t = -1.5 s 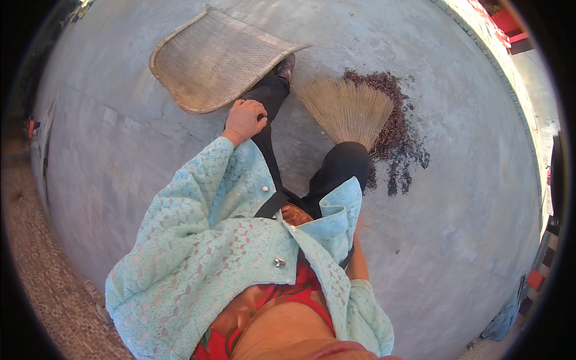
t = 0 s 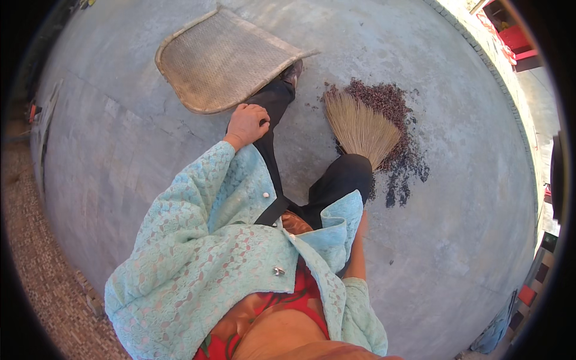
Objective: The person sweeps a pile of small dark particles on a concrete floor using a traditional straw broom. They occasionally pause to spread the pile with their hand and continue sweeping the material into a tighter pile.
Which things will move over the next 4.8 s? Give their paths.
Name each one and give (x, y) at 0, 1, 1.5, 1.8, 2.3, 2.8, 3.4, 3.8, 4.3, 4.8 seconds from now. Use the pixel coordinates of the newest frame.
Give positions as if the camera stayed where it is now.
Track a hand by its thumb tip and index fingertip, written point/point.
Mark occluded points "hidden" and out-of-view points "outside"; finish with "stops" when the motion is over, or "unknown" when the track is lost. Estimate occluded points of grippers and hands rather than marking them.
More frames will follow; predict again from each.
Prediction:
straw hand broom: (363, 139) (364, 136) (373, 141) (374, 137) (376, 138) (373, 141) (364, 137) (372, 145) (383, 150) (396, 149)
pile of small dark red particles: (389, 110) (394, 110) (391, 102) (390, 95) (390, 96) (389, 102) (394, 115) (389, 109) (350, 121) (359, 122)

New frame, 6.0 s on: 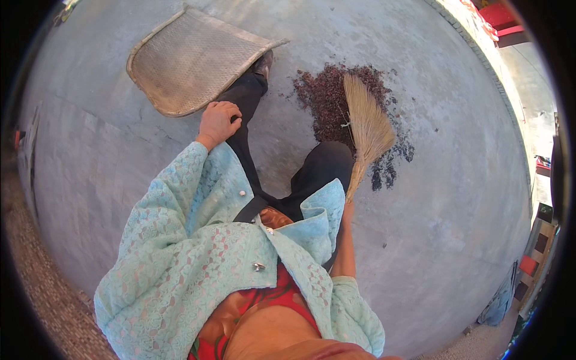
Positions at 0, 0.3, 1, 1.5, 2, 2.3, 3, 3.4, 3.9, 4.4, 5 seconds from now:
straw hand broom: (369, 139) (369, 139) (354, 150) (352, 114) (356, 129) (364, 131) (348, 127) (344, 128) (343, 138) (344, 142) (391, 172)
pile of small dark red particles: (335, 104) (332, 106) (319, 109) (326, 104) (372, 84) (323, 103) (368, 92) (364, 90) (358, 95) (356, 97) (350, 106)
left hand: (238, 119)/(238, 115) (241, 119)/(240, 115) (246, 117)/(245, 114) (241, 119)/(241, 116) (229, 134)/(230, 125) (216, 141)/(216, 134) (219, 127)/(217, 118) (220, 126)/(218, 117) (222, 125)/(220, 117) (219, 125)/(217, 117) (218, 128)/(217, 119)
right hand: (338, 198)/(343, 198) (334, 204)/(341, 203) (349, 216)/(352, 217) (344, 181)/(352, 178) (334, 190)/(342, 187) (334, 198)/(342, 195) (330, 198)/(338, 195) (329, 202)/(335, 199) (327, 210)/(333, 208) (328, 214)/(334, 212) (342, 218)/(347, 220)

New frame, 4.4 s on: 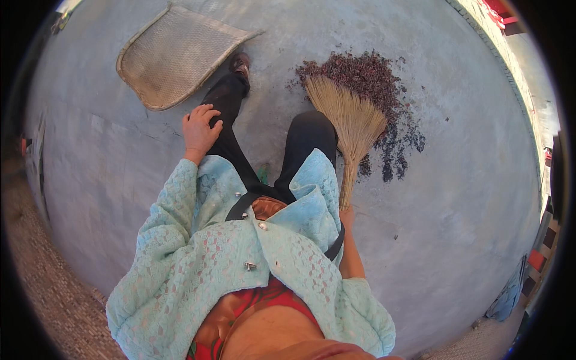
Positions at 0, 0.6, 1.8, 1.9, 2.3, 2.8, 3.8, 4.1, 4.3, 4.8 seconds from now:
straw hand broom: (352, 135) (403, 166) (385, 96) (385, 96) (385, 96) (385, 96) (392, 174) (390, 171) (396, 168) (372, 98)
pile of small dark red particles: (364, 86) (358, 96) (351, 74) (352, 73) (350, 70) (343, 85) (343, 91) stops
left hand: (219, 122)/(216, 113) (217, 125)/(216, 115) (213, 129)/(214, 121) (213, 129)/(213, 121) (213, 130)/(213, 122) (210, 132)/(212, 123) (210, 130)/(210, 122) (212, 127)/(213, 119) (215, 129)/(217, 120) (221, 131)/(219, 122)
right hand: (337, 209)/(343, 207) (352, 213)/(357, 214) (347, 105)/(357, 94) (340, 102)/(347, 91) (317, 98)/(328, 78) (350, 82)/(362, 73) (354, 206)/(367, 216) (350, 202)/(357, 208) (361, 206)/(366, 211) (349, 175)/(357, 172)

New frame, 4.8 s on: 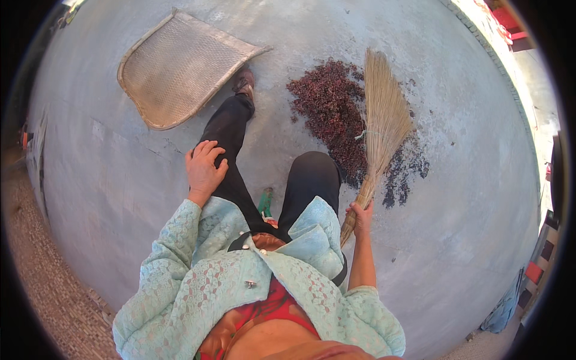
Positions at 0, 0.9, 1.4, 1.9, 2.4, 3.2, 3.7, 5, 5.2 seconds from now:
straw hand broom: (382, 135) (328, 128) (331, 133) (343, 141) (337, 144) (357, 123) (345, 125) (332, 136) (343, 130)
pile of small dark red particles: (347, 113) (377, 119) (382, 115) (393, 127) (377, 107) (327, 111) (324, 112) (372, 105) (319, 120)
right hand: (351, 205)/(359, 201) (334, 191)/(343, 185) (334, 199)/(343, 197) (345, 208)/(354, 204) (338, 210)/(347, 206) (346, 206)/(360, 196) (344, 198)/(356, 187) (342, 209)/(350, 205) (347, 216)/(354, 212)

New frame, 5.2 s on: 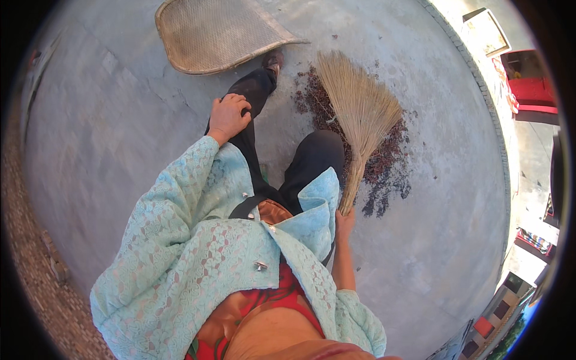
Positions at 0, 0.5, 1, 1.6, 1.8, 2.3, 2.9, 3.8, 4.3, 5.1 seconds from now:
straw hand broom: (362, 124) (361, 134) (359, 138) (351, 136) (353, 140) (357, 142) (368, 142) (364, 150) (422, 176) (383, 145)
pile of small dark red particles: (331, 117) (389, 156) (389, 161) (380, 124) (387, 118) (384, 113) (326, 113) (338, 117) (366, 121) (373, 149)
right hand: (335, 209)/(342, 208) (330, 217)/(339, 217) (329, 225)/(336, 224) (326, 213)/(334, 212) (332, 215)/(340, 213) (332, 218)/(341, 216) (336, 225)/(343, 224) (336, 224)/(343, 222) (383, 200)/(385, 202) (339, 207)/(346, 207)

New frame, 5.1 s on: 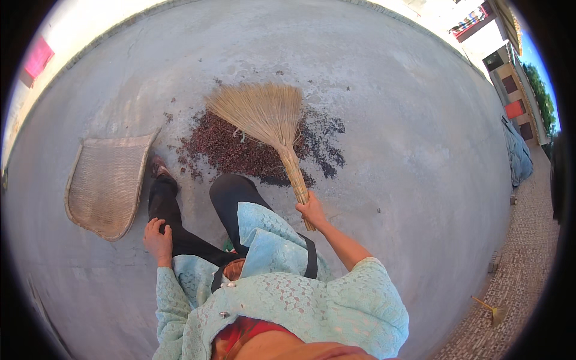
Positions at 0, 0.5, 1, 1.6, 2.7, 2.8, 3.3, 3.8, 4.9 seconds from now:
straw hand broom: (273, 130) (246, 141) (240, 141) (244, 154) (257, 172) (256, 166) (257, 160) (256, 159) (253, 148)
pile of small dark red particles: (254, 151) (283, 145) (280, 142) (284, 143) (273, 133) (286, 136) (297, 141) stops
right hand: (297, 204)/(303, 197) (279, 209)/(286, 200) (278, 207)/(287, 196) (285, 216)/(292, 203) (296, 233)/(301, 223) (297, 231)/(302, 221) (301, 231)/(306, 221) (301, 232)/(307, 222) (289, 219)/(296, 210)

